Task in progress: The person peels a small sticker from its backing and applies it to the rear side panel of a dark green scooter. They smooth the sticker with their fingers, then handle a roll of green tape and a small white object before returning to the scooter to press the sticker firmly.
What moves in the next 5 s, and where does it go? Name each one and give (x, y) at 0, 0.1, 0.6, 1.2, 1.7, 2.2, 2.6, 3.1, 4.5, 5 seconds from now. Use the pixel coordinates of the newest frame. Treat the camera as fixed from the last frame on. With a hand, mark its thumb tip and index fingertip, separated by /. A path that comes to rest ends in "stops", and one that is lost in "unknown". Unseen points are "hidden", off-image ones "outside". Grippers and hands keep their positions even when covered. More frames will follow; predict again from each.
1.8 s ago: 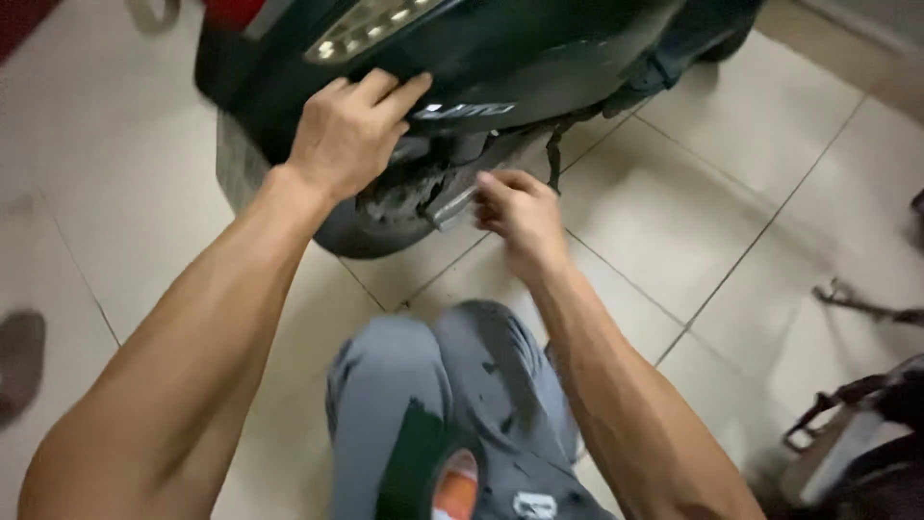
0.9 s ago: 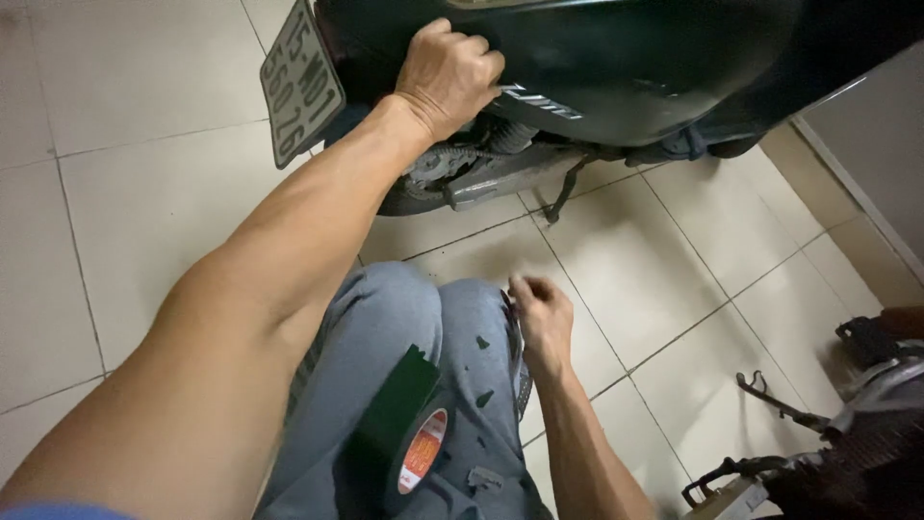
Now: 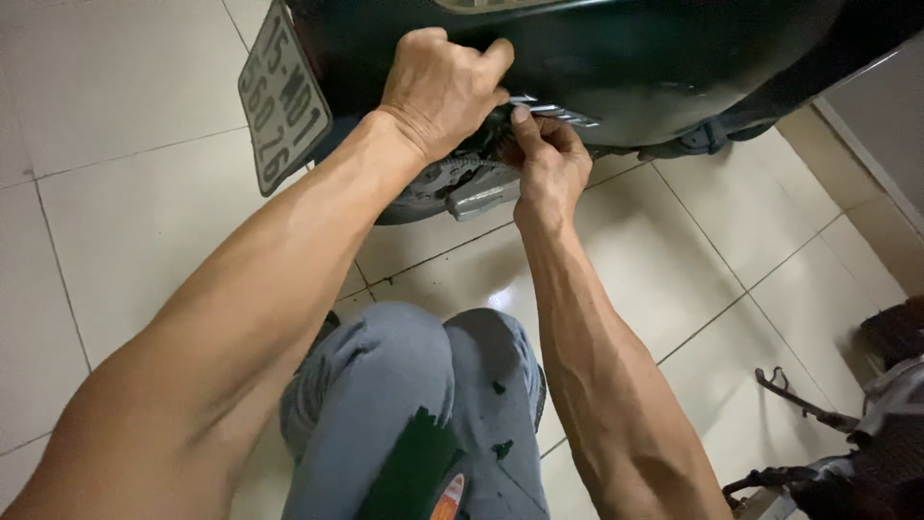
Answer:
left hand: (506, 93)/(495, 65) (506, 92)/(493, 65) (510, 90)/(489, 78) (515, 93)/(495, 72) (510, 91)/(489, 75) (511, 91)/(491, 77) (507, 88)/(488, 80) (493, 106)/(484, 85) (520, 93)/(516, 109) (516, 93)/(517, 111)
right hand: (520, 110)/(528, 136) (520, 111)/(532, 137) (527, 97)/(533, 120) (527, 100)/(543, 124) (532, 101)/(540, 118) (530, 97)/(535, 125) (526, 95)/(532, 121) (517, 95)/(530, 111) (535, 95)/(554, 119) (536, 93)/(557, 123)

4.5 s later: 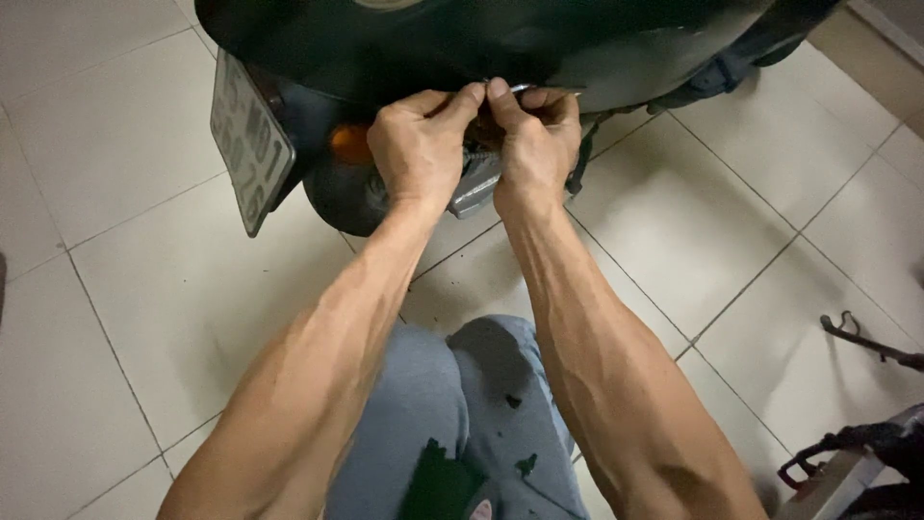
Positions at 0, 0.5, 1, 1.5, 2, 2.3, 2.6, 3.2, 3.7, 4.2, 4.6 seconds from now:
left hand: (478, 89)/(480, 106) (477, 89)/(483, 107) (481, 90)/(482, 109) (478, 97)/(484, 110) (464, 101)/(477, 106) (450, 111)/(461, 107) (443, 139)/(452, 133) (422, 226)/(431, 231) (428, 245)/(434, 226) (478, 312)/(494, 298) (479, 317)/(489, 299)
right hand: (500, 86)/(527, 106) (500, 83)/(530, 111) (497, 90)/(531, 110) (496, 91)/(529, 109) (487, 95)/(516, 109) (478, 97)/(514, 104) (474, 99)/(513, 103) (488, 98)/(504, 120) (479, 130)/(497, 132) outside (564, 425)/(538, 421)

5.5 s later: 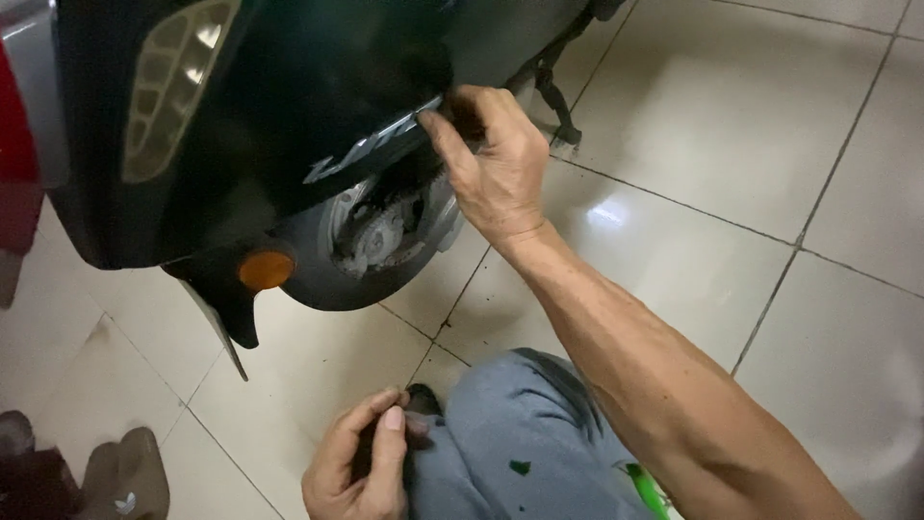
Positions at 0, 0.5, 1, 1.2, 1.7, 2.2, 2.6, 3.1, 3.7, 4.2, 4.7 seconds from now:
left hand: (395, 412)/(398, 396) (401, 411)/(407, 393) (403, 413)/(409, 396) (403, 414)/(406, 395) (401, 416)/(406, 392) (394, 420)/(406, 397) (392, 420)/(406, 399) (395, 423)/(410, 403) (395, 429)/(401, 405) (395, 427)/(400, 404) (396, 437)/(404, 415)
right hand: (427, 115)/(447, 110) (422, 114)/(447, 99) (418, 126)/(441, 115) (390, 146)/(425, 146) (327, 184)/(361, 196) (309, 192)/(355, 187) (312, 188)/(354, 191) (299, 173)/(348, 192) (310, 174)/(353, 186) (301, 187)/(351, 189) (304, 181)/(353, 188)

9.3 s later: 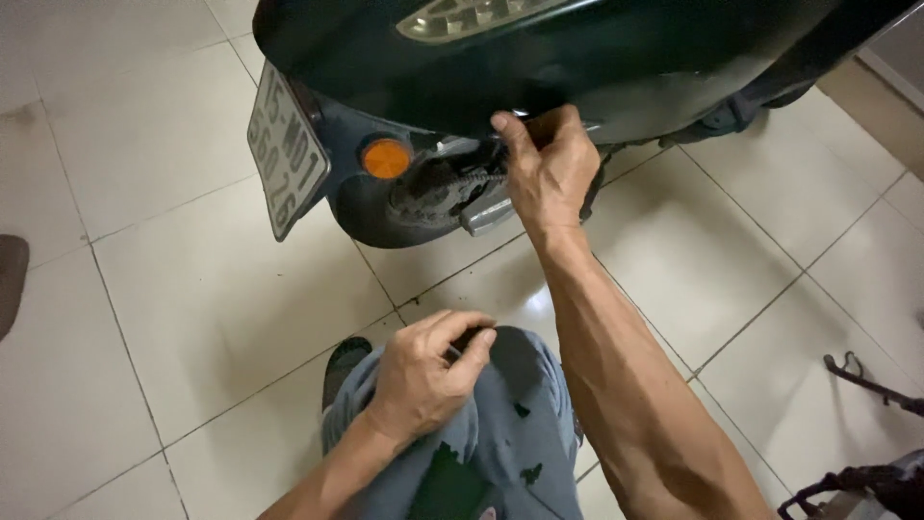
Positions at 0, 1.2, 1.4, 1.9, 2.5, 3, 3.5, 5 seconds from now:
left hand: (490, 335)/(491, 323) (498, 123)/(489, 125) (498, 118)/(482, 126) (481, 166)/(473, 155) (522, 120)/(532, 116) (503, 270)/(503, 255) (502, 440)/(506, 425) (503, 435)/(502, 433)
right hand: (498, 118)/(527, 128) (517, 117)/(546, 126) (517, 114)/(551, 128) (551, 155)/(570, 162) (566, 123)/(585, 138) (562, 353)/(559, 315) (557, 438)/(554, 405) (549, 480)/(545, 475)

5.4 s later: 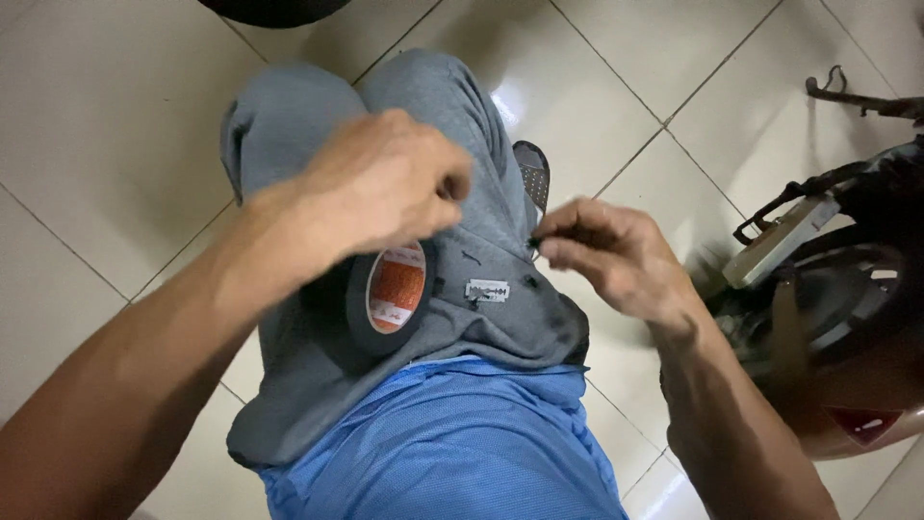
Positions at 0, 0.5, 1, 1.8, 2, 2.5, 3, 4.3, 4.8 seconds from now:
jagged green tape scrap: (536, 241) (517, 284) (540, 242) (520, 232) (520, 232) (559, 254) (574, 249) (609, 183) hidden
left hand: (458, 216)/(458, 200) (488, 238)/(465, 252) (463, 258)/(481, 262) (522, 247)/(518, 249) (526, 246)/(519, 251) (571, 285)/(558, 300) (571, 266)/(567, 276) (485, 257)/(466, 275) (469, 271)/(462, 261)
right hand: (542, 254)/(535, 245) (518, 298)/(517, 280) (543, 254)/(538, 251) (529, 253)/(520, 237) (532, 261)/(523, 236) (565, 303)/(574, 287) (574, 296)/(569, 253) (608, 220)/(615, 187) (506, 320)/(491, 289)

